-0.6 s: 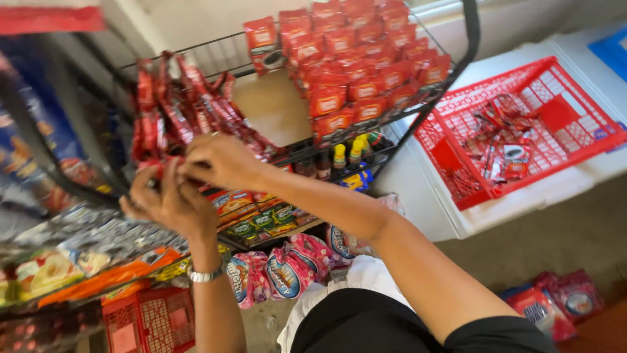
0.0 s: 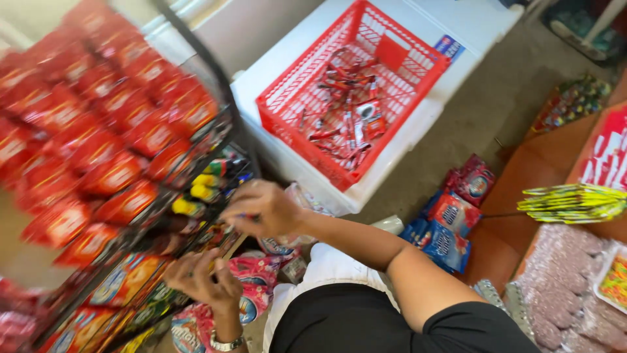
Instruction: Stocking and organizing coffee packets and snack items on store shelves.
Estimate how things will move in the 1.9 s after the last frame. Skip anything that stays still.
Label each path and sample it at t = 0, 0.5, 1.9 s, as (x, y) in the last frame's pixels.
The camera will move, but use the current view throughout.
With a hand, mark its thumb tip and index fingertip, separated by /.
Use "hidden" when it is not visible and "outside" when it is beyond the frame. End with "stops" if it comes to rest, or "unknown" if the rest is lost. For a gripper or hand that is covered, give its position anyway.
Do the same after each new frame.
strip of red coffee sachets: (369, 121) (369, 121) (289, 164)
left hand: (217, 261)/(213, 251) (335, 175)/(335, 169) (220, 212)/(227, 219)
right hand: (232, 222)/(228, 216) (339, 143)/(339, 140) (376, 82)/(368, 88)

